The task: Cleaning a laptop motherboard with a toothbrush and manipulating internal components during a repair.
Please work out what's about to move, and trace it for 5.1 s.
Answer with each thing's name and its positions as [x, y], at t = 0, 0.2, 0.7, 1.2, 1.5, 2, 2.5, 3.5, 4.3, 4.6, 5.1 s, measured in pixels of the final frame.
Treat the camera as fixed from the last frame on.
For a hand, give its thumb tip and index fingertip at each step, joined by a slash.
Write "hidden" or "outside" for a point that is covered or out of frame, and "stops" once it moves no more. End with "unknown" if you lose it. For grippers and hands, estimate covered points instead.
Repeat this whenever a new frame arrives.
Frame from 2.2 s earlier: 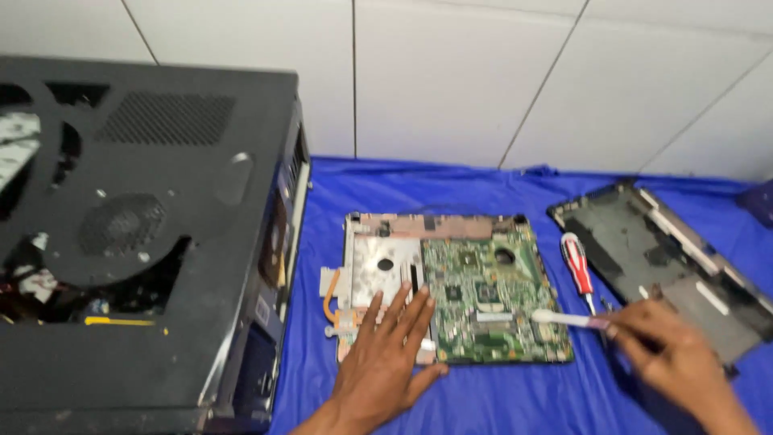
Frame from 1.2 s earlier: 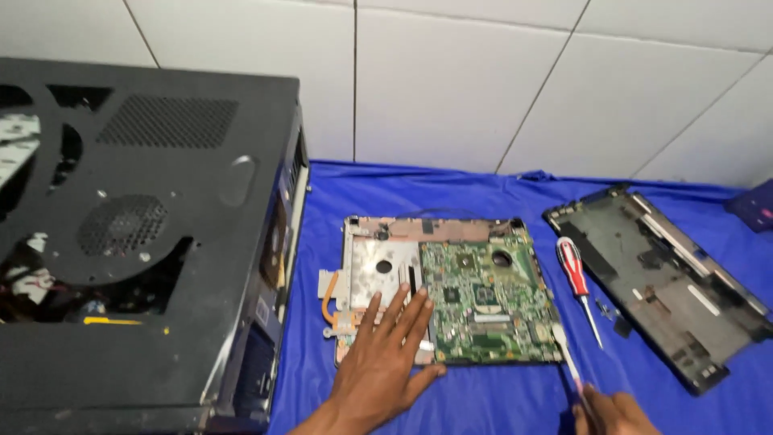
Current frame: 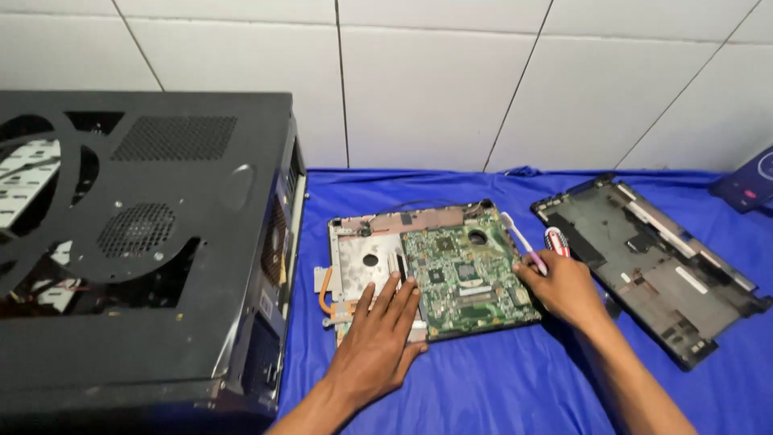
pink and white toothbrush: [533, 255] [545, 266] [503, 383] [553, 318] [533, 339] [469, 364] [492, 365] [478, 366] [485, 366] [486, 350] [470, 333]
open laptop base with green motherboard: [430, 271] [436, 280] [454, 304] [445, 293] [441, 270] stops
left hand: [430, 346]/[419, 290] [421, 349]/[420, 295] [351, 323]/[376, 270] [390, 310]/[360, 270] [384, 309]/[379, 268] [388, 312]/[392, 286] [385, 312]/[391, 284] stops
right hand: [518, 267]/[524, 267] [525, 286]/[541, 293] [480, 391]/[509, 406] [531, 344]/[552, 331] [540, 365]/[534, 330] [501, 385]/[463, 355] [489, 371]/[490, 362] [484, 375]/[482, 365] [496, 373]/[489, 356] [506, 373]/[486, 348] [491, 353]/[470, 330]

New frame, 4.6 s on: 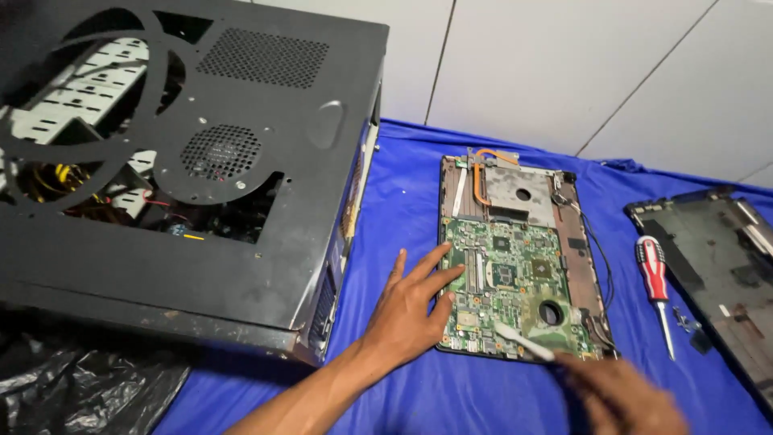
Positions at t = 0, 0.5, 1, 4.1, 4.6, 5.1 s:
pink and white toothbrush: [552, 355] [540, 334] [498, 360] hidden hidden [462, 345]
right hand: [571, 385]/[554, 354] [560, 361]/[543, 331] [506, 386]/[506, 352] unknown

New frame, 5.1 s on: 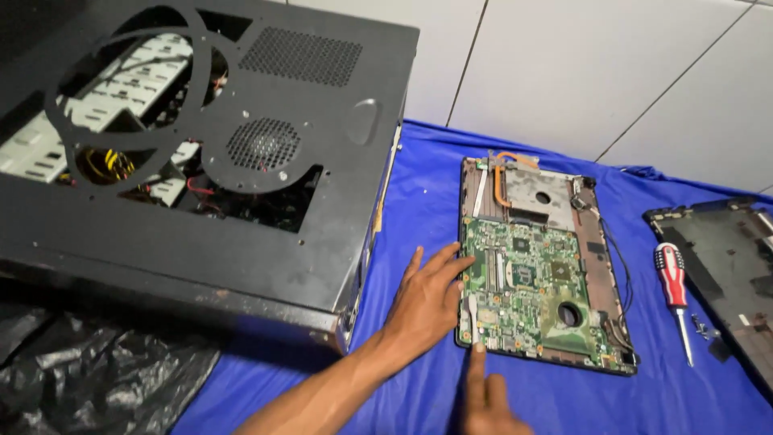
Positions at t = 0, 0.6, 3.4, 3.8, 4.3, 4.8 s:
pink and white toothbrush: [476, 344] [532, 313] [584, 281] [577, 290] [578, 275] [594, 264]
left hand: [458, 284]/[473, 256] [458, 287]/[472, 257] [581, 427]/[652, 401] [486, 268]/[514, 239] [474, 264]/[474, 227] [475, 264]/[474, 227]
right hand: [484, 387]/[484, 343] [561, 335]/[530, 312] [588, 284]/[584, 277] [580, 297]/[578, 293] [583, 282]/[581, 279] [598, 267]/[600, 265]

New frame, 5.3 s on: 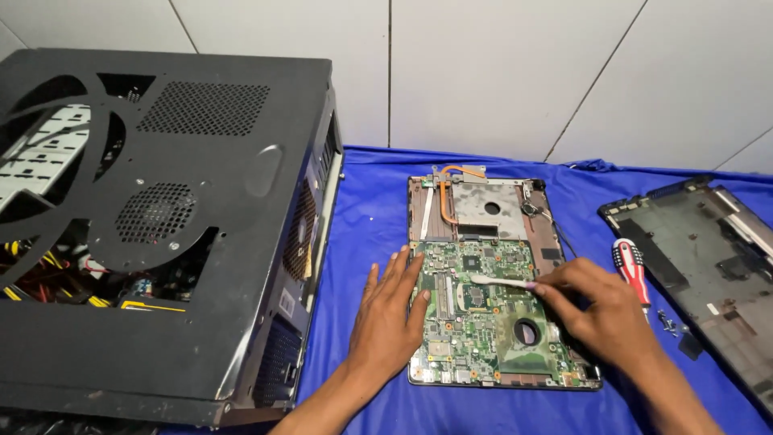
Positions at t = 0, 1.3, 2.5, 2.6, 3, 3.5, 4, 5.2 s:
pink and white toothbrush: [531, 285] [561, 254] [720, 259] [717, 262] [730, 269] [705, 267] [668, 266] [623, 297]
heatsink with copper heat pipe: [443, 182] [443, 182] [443, 182] [447, 184] [448, 180] [440, 167] [494, 157] [504, 308]
left hand: [425, 293]/[420, 253] [424, 295]/[419, 253] [468, 237]/[480, 219] [459, 226]/[482, 216] [454, 219]/[470, 231] [468, 231]/[470, 229] [475, 236]/[507, 242] [551, 394]/[556, 384]
right hand: [536, 295]/[538, 289] [578, 259]/[582, 251] [681, 250]/[672, 269] [676, 253]/[668, 264] [673, 255]/[669, 270] [660, 255]/[655, 265] [640, 262]/[635, 255] [599, 284]/[597, 261]

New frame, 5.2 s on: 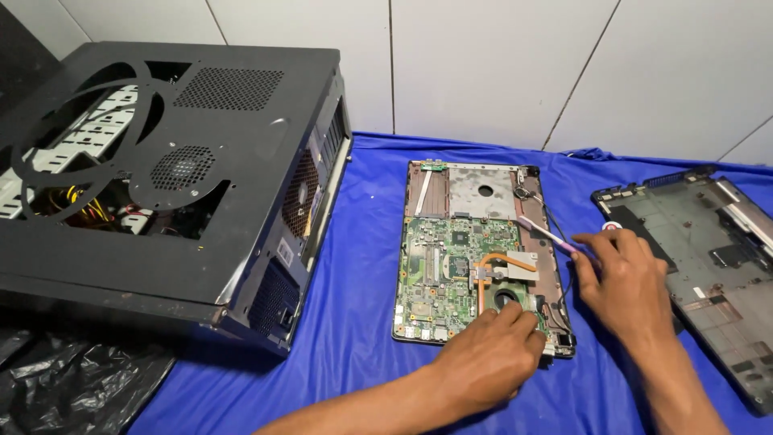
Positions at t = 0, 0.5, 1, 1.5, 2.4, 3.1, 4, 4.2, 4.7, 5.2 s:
pink and white toothbrush: [568, 248] [544, 275] stops
open laptop base with green motherboard: [478, 251] [478, 251] [483, 254] [468, 272] [448, 282] stops
heatsink with copper heat pipe: [482, 275] [362, 250] [359, 275] [337, 277] [403, 268] [429, 284] [413, 291] [413, 290] [424, 290] [424, 296]
left hand: [520, 354]/[527, 347] [426, 310]/[449, 276] [394, 317]/[416, 305] [421, 314]/[398, 308] [462, 372]/[441, 347] [430, 382]/[444, 340] [404, 363]/[405, 345] [409, 376]/[411, 350] [416, 370]/[418, 345] [418, 372]/[419, 353]
right hand: [578, 259]/[577, 238] [548, 267]/[560, 249] [557, 269]/[564, 265] [537, 305]/[538, 316] [527, 283]/[523, 270] [473, 313]/[473, 276] [458, 319]/[458, 291] [457, 320]/[458, 295] [464, 318]/[464, 294] [465, 324]/[467, 298]

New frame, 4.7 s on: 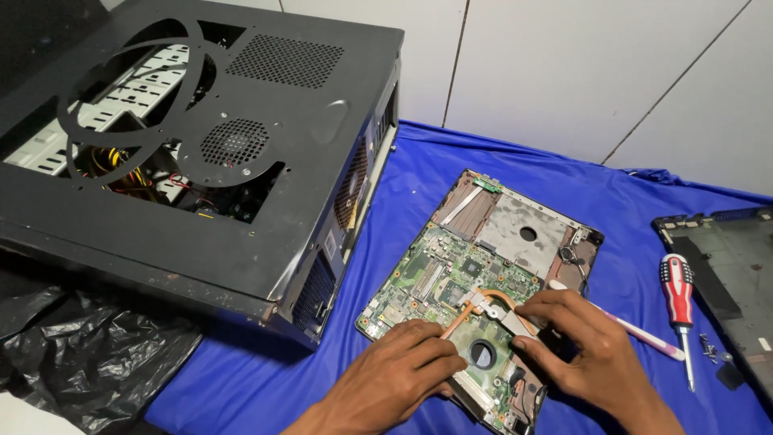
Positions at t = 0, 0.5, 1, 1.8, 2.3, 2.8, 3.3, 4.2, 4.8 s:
heatsink with copper heat pipe: [473, 303] [472, 309] [472, 306] [436, 295] [427, 335] [435, 329] [457, 293] [477, 326] [507, 311]
left hand: [461, 390]/[464, 362] [462, 392]/[465, 372] [457, 389]/[463, 360] [395, 330]/[411, 310] [414, 329]/[424, 329] [457, 346]/[464, 352] [500, 391]/[513, 380] [436, 328]/[464, 318] [478, 326]/[499, 310]
right hand: [514, 340]/[517, 314] [514, 346]/[519, 319] [515, 348]/[518, 315] [571, 298]/[575, 279] [505, 345]/[506, 328] [446, 414]/[441, 392] [470, 398]/[493, 360] [565, 324]/[588, 315] [573, 320]/[582, 264]

